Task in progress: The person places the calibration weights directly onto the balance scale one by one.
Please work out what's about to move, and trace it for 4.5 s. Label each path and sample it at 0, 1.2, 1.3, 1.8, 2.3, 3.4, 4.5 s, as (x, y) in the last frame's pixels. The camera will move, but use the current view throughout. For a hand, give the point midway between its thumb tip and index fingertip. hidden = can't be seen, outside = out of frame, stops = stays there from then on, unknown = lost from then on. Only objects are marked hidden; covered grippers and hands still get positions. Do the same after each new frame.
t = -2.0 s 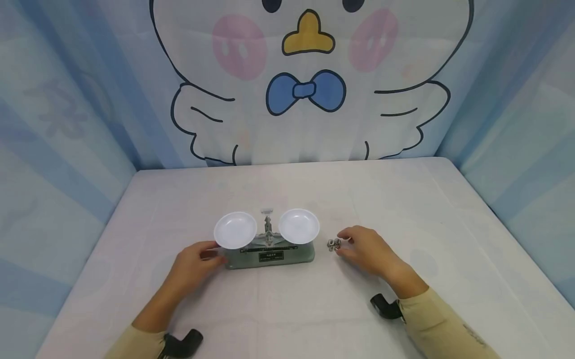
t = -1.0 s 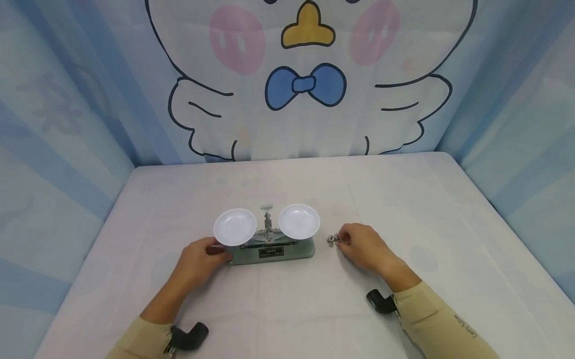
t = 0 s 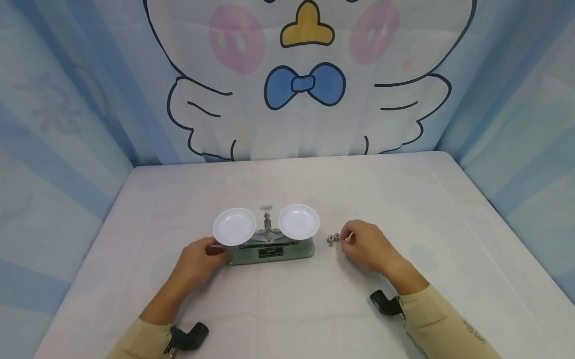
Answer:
small silver calibration weight: (342, 238) (305, 214) (302, 212) (292, 211) (288, 214) stops
small silver calibration weight: (336, 236) (336, 236) (336, 236) (336, 236) (336, 236) (336, 236) (339, 224)
right hand: (344, 240) (307, 215) (304, 214) (294, 213) (290, 214) (341, 228) (341, 224)

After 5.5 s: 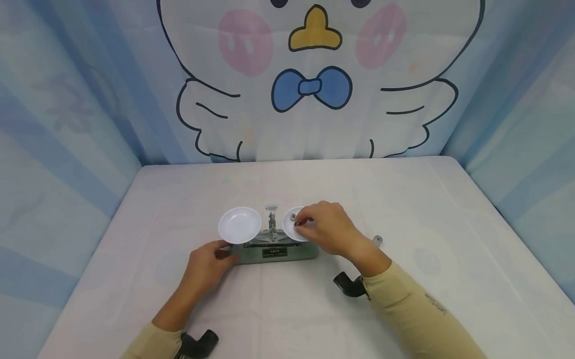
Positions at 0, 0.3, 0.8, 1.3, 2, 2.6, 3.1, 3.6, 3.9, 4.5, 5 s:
small silver calibration weight: (334, 241) (334, 241) (334, 241) (334, 241) (334, 240) (332, 238) (328, 214) (303, 214) (300, 214) stops
right hand: (298, 226) (294, 225) (298, 221) (330, 219) (334, 235) (333, 233) (331, 212) (306, 214) (301, 214) (300, 212) (326, 215)

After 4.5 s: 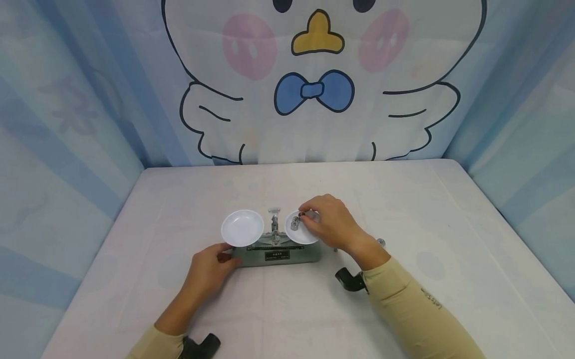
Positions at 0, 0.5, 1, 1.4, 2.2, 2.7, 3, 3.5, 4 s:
tiny silver calibration weight: (335, 250) (335, 250) (335, 250) (335, 247) (339, 240) (325, 222) (309, 222) (303, 222) (301, 222)
right hand: (303, 215) (329, 218) (337, 243) (337, 246) (340, 239) (326, 223) (311, 222) (304, 223) (304, 223)

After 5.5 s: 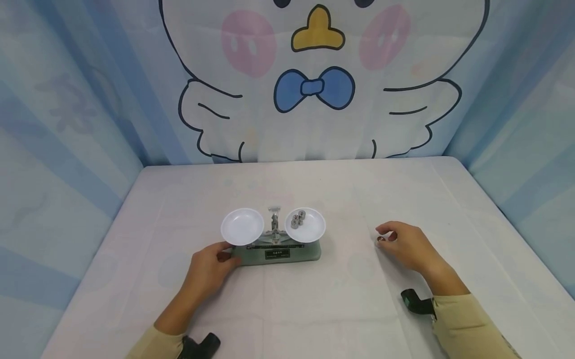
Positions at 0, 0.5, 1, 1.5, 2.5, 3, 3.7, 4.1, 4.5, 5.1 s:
larger silver calibration weight: (381, 240) (381, 240) (380, 241) (358, 228) (313, 214) (304, 210) (262, 209) (243, 213) (239, 218) (239, 224)
right hand: (378, 236) (378, 239) (379, 241) (357, 228) (313, 215) (305, 211) (263, 212) (244, 216) (240, 218) (245, 216)

